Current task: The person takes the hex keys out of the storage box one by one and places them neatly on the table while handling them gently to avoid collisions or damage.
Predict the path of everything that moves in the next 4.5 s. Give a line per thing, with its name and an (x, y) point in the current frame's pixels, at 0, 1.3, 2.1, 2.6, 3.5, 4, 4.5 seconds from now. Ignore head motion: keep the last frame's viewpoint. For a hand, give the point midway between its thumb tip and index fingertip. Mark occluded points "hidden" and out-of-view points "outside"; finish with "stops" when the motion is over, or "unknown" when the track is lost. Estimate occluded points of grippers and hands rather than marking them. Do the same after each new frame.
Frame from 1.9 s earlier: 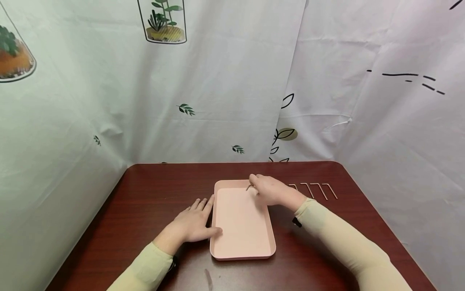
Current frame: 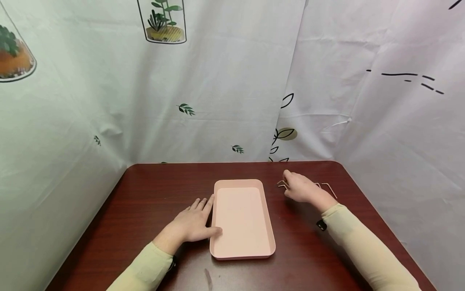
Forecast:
metal hex key: (283, 182) (306, 184) (321, 185) (328, 185) (336, 186) (337, 186) hidden
right hand: (286, 188) (308, 191) (324, 191) (330, 191) (338, 189) (339, 189) unknown

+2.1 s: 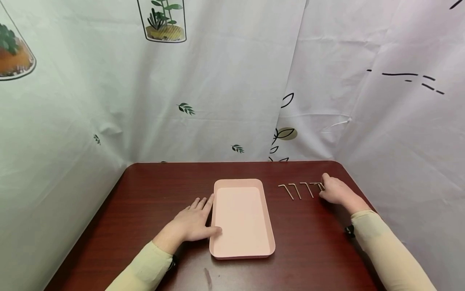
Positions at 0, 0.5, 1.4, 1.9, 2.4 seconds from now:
metal hex key: (321, 185) (327, 185) (336, 185) (337, 185) hidden
right hand: (324, 191) (330, 191) (338, 189) (339, 189) unknown

